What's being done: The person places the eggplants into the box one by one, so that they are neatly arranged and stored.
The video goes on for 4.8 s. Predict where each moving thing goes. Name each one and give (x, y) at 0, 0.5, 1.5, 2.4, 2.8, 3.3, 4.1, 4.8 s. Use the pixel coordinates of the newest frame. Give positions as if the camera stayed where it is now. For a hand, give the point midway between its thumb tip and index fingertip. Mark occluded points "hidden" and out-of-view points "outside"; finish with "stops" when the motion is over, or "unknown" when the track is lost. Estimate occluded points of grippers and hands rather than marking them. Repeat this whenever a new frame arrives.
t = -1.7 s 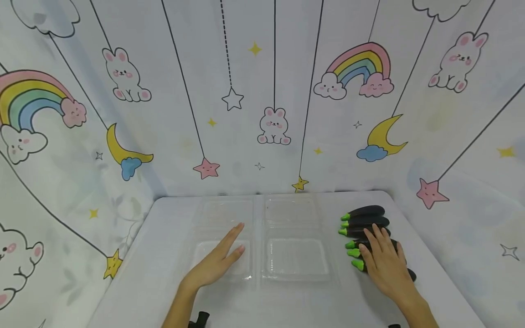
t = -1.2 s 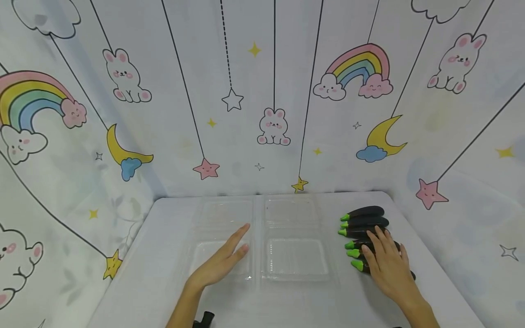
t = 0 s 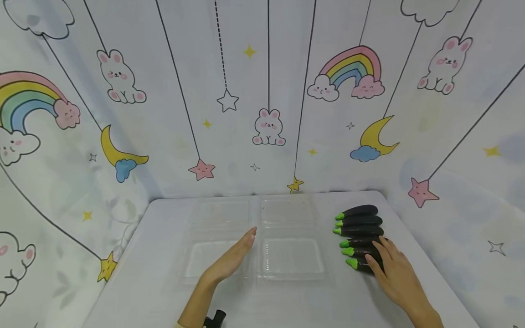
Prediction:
dark purple eggplant with green stem: (368, 265) (368, 265) (375, 267) (376, 267) (376, 267) (377, 268) (382, 265) (374, 252)
left hand: (255, 233) (256, 230) (264, 234) (267, 243) stops
right hand: (373, 250) (378, 258) (387, 267) (389, 272) (390, 273) (392, 275) (395, 271) (386, 254)

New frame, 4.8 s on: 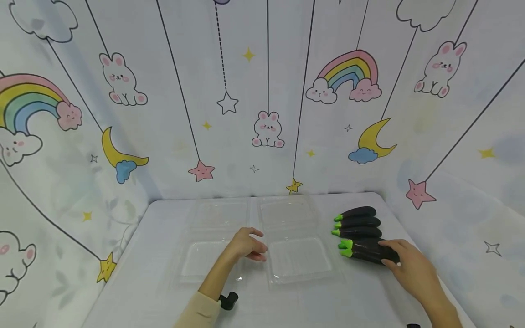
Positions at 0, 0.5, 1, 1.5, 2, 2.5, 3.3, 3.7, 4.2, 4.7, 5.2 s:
dark purple eggplant with green stem: (372, 251) (360, 241) (349, 236) (333, 234) (317, 234) (309, 234) (300, 238) (298, 239) stops
right hand: (384, 255) (373, 243) (362, 239) (345, 236) (328, 236) (319, 236) (310, 238) (308, 240) stops

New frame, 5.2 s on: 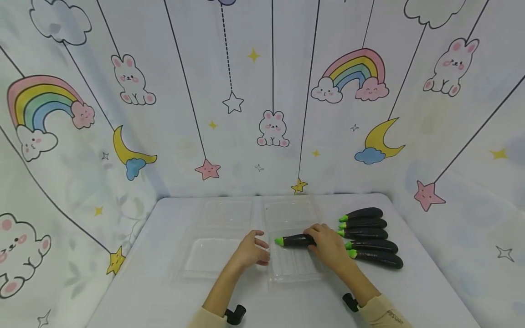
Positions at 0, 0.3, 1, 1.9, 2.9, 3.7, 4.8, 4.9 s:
dark purple eggplant with green stem: (377, 258) (377, 258) (377, 258) (372, 256) (373, 257) (374, 255) (357, 243) (354, 242)
right hand: (309, 242) (311, 238) (361, 236) (381, 254) (387, 261) (387, 259) (377, 245) (375, 244)

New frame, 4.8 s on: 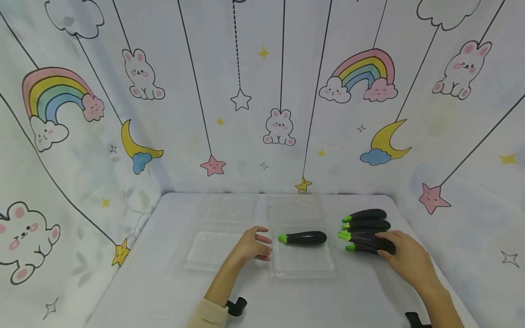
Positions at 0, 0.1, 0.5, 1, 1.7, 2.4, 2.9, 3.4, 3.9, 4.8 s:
dark purple eggplant with green stem: (368, 241) (367, 239) (360, 238) (342, 239) (330, 237) (318, 239) (312, 243) (309, 245) (308, 247) (307, 250)
right hand: (381, 246) (379, 245) (371, 243) (354, 242) (343, 240) (331, 243) (323, 245) (320, 247) stops

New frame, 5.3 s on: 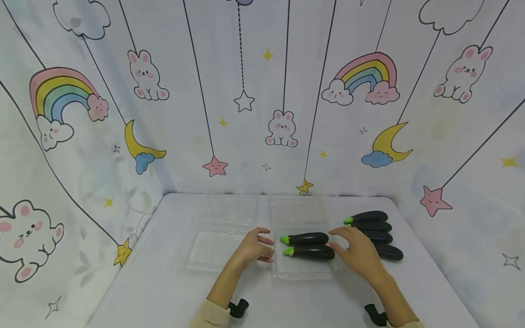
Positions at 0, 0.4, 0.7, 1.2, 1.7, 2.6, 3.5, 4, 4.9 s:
dark purple eggplant with green stem: (387, 251) (387, 251) (387, 251) (387, 251) (372, 251) (375, 252) (373, 251) (372, 242) (370, 238)
right hand: (333, 240) (351, 239) (364, 242) (375, 248) (384, 253) (389, 255) (388, 256) (387, 248) (383, 243)

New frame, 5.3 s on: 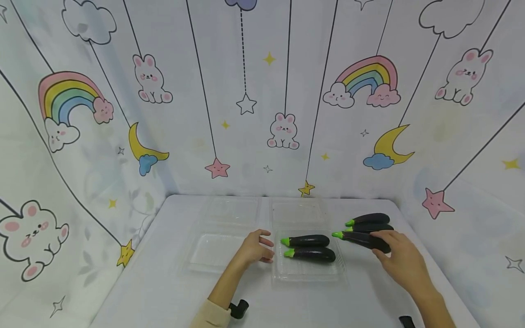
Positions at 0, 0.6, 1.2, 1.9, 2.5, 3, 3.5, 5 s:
dark purple eggplant with green stem: (363, 240) (347, 243) (331, 248) (314, 260) (313, 264) stops
left hand: (274, 245) (274, 245) (273, 246) (274, 245) (274, 245) (273, 237) (273, 221) (275, 218)
right hand: (377, 244) (360, 248) (344, 252) (326, 264) (324, 266) (331, 241) (348, 215) (337, 219)

